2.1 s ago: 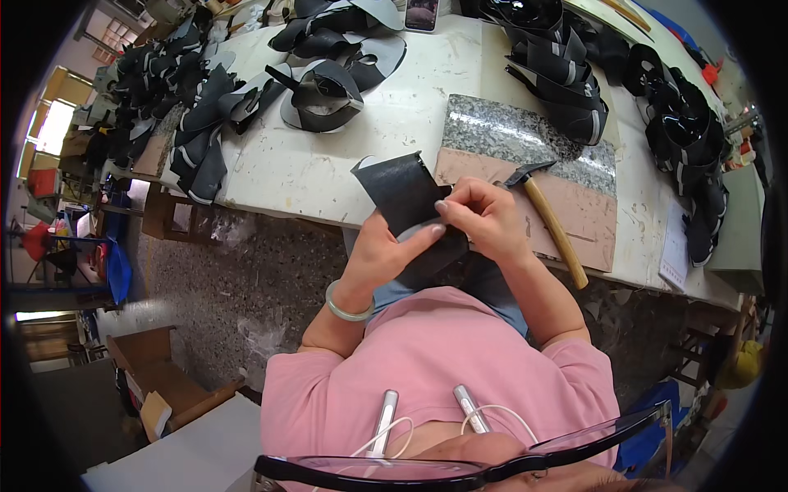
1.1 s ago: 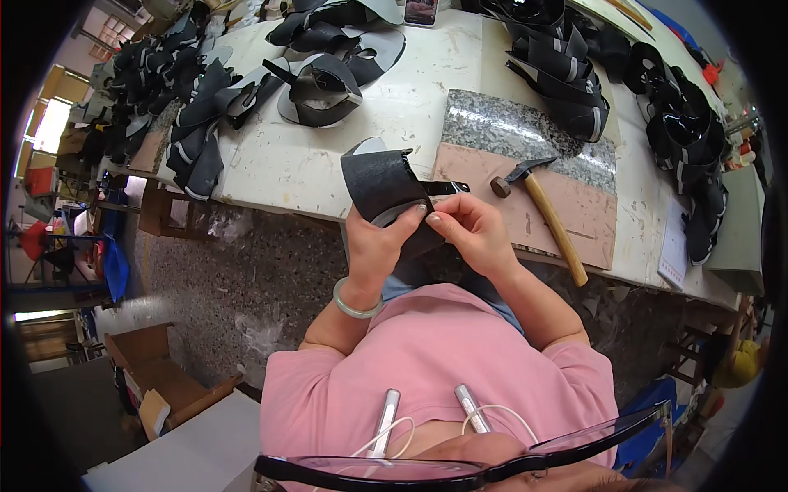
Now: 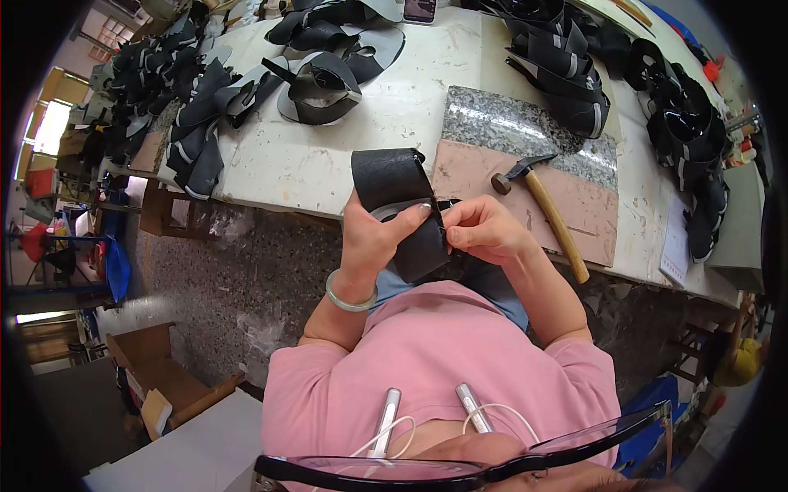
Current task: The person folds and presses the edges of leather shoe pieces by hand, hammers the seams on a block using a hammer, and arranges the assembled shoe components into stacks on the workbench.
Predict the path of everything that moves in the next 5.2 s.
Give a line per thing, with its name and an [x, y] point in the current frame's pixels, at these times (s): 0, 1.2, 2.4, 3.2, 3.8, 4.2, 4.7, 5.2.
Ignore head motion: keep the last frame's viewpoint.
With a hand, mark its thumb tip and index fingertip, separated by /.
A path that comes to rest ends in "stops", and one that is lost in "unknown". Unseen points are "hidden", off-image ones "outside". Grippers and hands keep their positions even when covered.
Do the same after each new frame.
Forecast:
wooden-handled hammer: [549, 210] [549, 210] [549, 210] [522, 209] [500, 219] [504, 223] [519, 218] [548, 206]
black and grey leather shoe upper: [399, 207] [405, 208] [412, 211] [383, 191] [383, 190] [388, 207] [390, 207] [421, 191]
left hand: [423, 208]/[409, 179] [420, 206]/[413, 183] [419, 205]/[417, 191] [418, 199]/[431, 181] [422, 203]/[412, 174] [423, 225]/[407, 192] [424, 222]/[414, 199] [414, 200]/[421, 205]
right hand: [454, 234]/[441, 232] [448, 221]/[441, 224] [446, 194]/[442, 183] [490, 206]/[490, 186] [465, 212]/[461, 201] [478, 222]/[474, 210] [491, 209]/[487, 198] [460, 193]/[456, 203]

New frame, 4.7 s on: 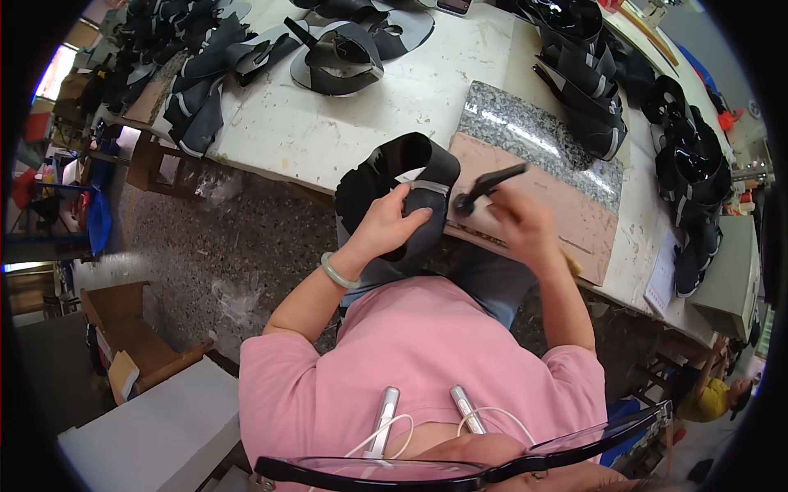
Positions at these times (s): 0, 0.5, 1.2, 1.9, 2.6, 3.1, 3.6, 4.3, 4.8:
wooden-handled hammer: [527, 225] [560, 220] stops
black and grey leather shoe upper: [394, 192] [436, 182] [214, 103] [245, 118] stops
black and grey leather shoe upper: [339, 53] [339, 53] [339, 53] [339, 53] [390, 176] [406, 179] [408, 185] [422, 204] [427, 202]
left hand: [426, 212]/[418, 188] [426, 190]/[431, 195] [230, 89]/[228, 99] [391, 145]/[394, 134] [407, 240]/[401, 190] [420, 184]/[421, 173] [428, 192]/[431, 181] [410, 158]/[431, 173] [451, 204]/[439, 174]
right hand: [497, 211]/[495, 199] [473, 190]/[466, 199] [468, 188]/[455, 189] [385, 78]/[372, 70] [428, 217]/[430, 203] [455, 206]/[442, 183] [444, 199]/[438, 197] [456, 210]/[451, 214] [475, 187]/[457, 193]

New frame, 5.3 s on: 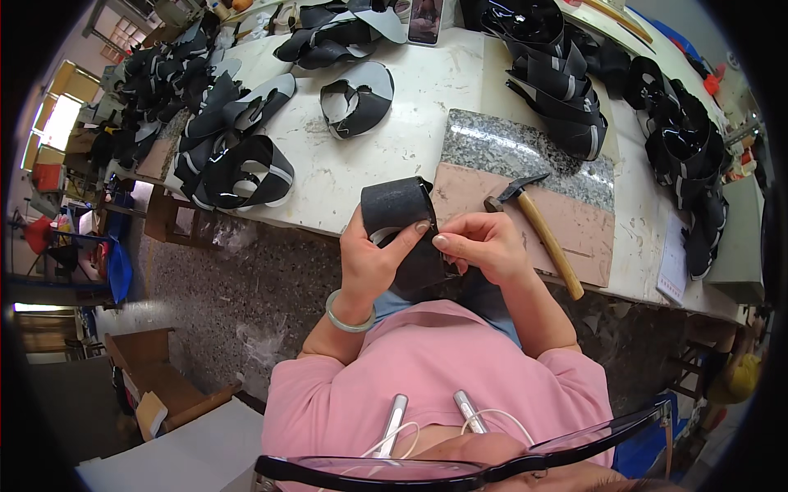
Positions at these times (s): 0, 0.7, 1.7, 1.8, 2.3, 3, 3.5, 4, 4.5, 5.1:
wooden-handled hammer: [545, 232] [545, 232] [533, 216] [527, 219] [517, 230] [505, 252] [550, 229] stops
black and grey leather shoe upper: [404, 231] [402, 228] [394, 211] [394, 208] [391, 207] [391, 212] [435, 213] [316, 203] [198, 139] [235, 165]
left hand: [421, 226]/[406, 205] [418, 219]/[399, 195] [430, 216]/[433, 182] [426, 211]/[432, 177] [427, 214]/[434, 178] [426, 215]/[423, 188] [433, 209]/[438, 213] [281, 166]/[301, 157] [244, 145]/[238, 147] [329, 132]/[311, 117]
right hand: [439, 239]/[435, 238] [440, 245]/[437, 246] [530, 212]/[541, 196] [513, 218]/[522, 202] [484, 221]/[477, 210] [486, 247]/[479, 234] [467, 216]/[461, 221] [450, 211]/[425, 212] [426, 238]/[419, 243] [426, 237]/[420, 238]

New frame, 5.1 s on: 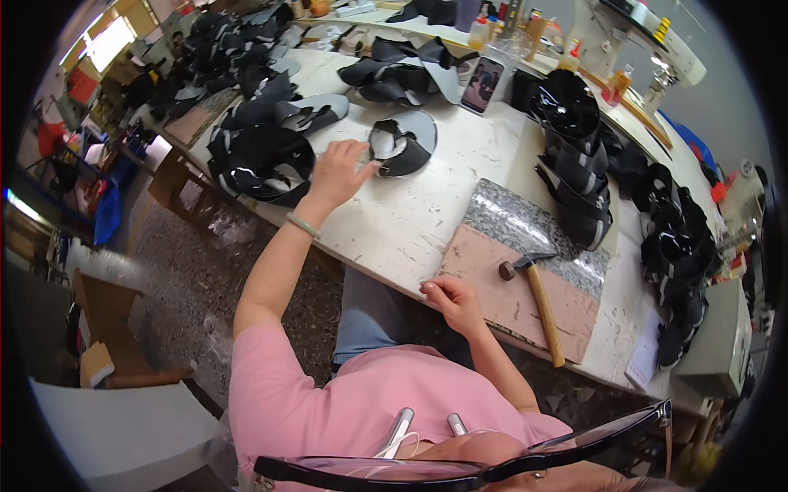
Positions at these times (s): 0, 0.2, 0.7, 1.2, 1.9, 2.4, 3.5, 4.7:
black and grey leather shoe upper: [403, 143] [403, 143] [432, 218] [423, 232] [415, 238] [427, 233] [424, 232] [416, 249]
left hand: [371, 165]/[359, 145] [386, 180]/[387, 158] [418, 279]/[404, 227] [416, 278]/[427, 257] [427, 264]/[428, 245] [425, 257]/[429, 247] [431, 263]/[429, 231] [419, 263]/[421, 250]
right hand: [431, 287]/[425, 286] [434, 288]/[427, 286] [429, 282]/[435, 267] [432, 290]/[438, 275] [445, 267]/[437, 264] [442, 269]/[441, 269] [446, 274]/[438, 265] [441, 270]/[439, 271]

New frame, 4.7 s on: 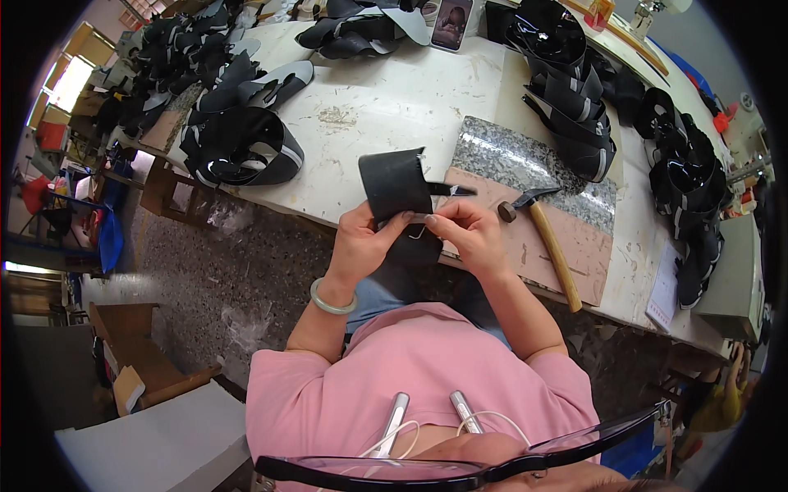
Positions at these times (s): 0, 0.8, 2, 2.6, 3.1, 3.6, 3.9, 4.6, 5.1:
wooden-handled hammer: [552, 242] [535, 242] [525, 258] [541, 219] [551, 239] stops
black and grey leather shoe upper: [401, 203] [411, 206] [410, 205] [412, 204] [439, 206] [200, 63] [229, 123] [237, 140] [231, 135]
black and grey leather shoe upper: [277, 85] [277, 85] [277, 85] [277, 85] [277, 85] [277, 85] [277, 85] [276, 82] [331, 101]
left hand: [406, 218]/[407, 203] [441, 222]/[446, 184] [435, 212]/[445, 188] [433, 212]/[431, 206] [419, 196]/[437, 201] [230, 84]/[225, 85] [277, 140]/[273, 142] [300, 162]/[286, 157] [296, 154]/[272, 147]
right hand: [432, 222]/[431, 223] [507, 233]/[517, 217] [484, 245]/[488, 240] [525, 218]/[531, 204] [462, 237]/[455, 230] [460, 228]/[453, 224] [456, 218]/[449, 218] [293, 112]/[279, 106] [369, 106]/[362, 94]

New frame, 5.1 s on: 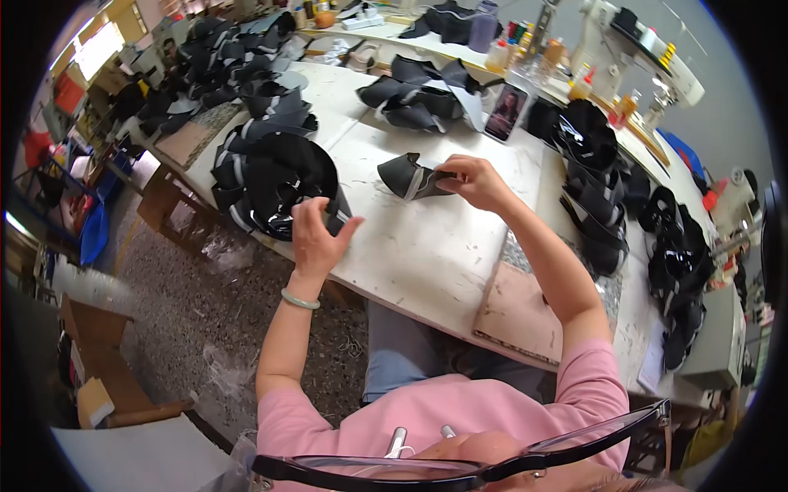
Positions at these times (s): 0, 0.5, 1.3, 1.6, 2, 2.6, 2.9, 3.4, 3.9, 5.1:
black and grey leather shoe upper: [291, 181] [309, 188] stops
black and grey leather shoe upper: [416, 178] [497, 266] [502, 300] [504, 300] [506, 305] [511, 309] [517, 308] [511, 313] [511, 317] [517, 319]
left hand: [361, 221]/[332, 207] [489, 291]/[485, 263] [493, 314]/[495, 304] [491, 303]/[493, 288] [489, 295]/[493, 291] [501, 308]/[500, 296] [505, 319]/[504, 304] [501, 309]/[495, 291] [495, 296]/[492, 294] [480, 284]/[491, 288]
right hand: [440, 188]/[434, 174] [505, 314]/[502, 292] [500, 328]/[493, 320] [495, 329]/[492, 326] [494, 327]/[497, 328] [496, 327]/[498, 330] [514, 305]/[512, 307] [518, 310]/[506, 309] [511, 323]/[504, 322] [500, 340]/[502, 332]

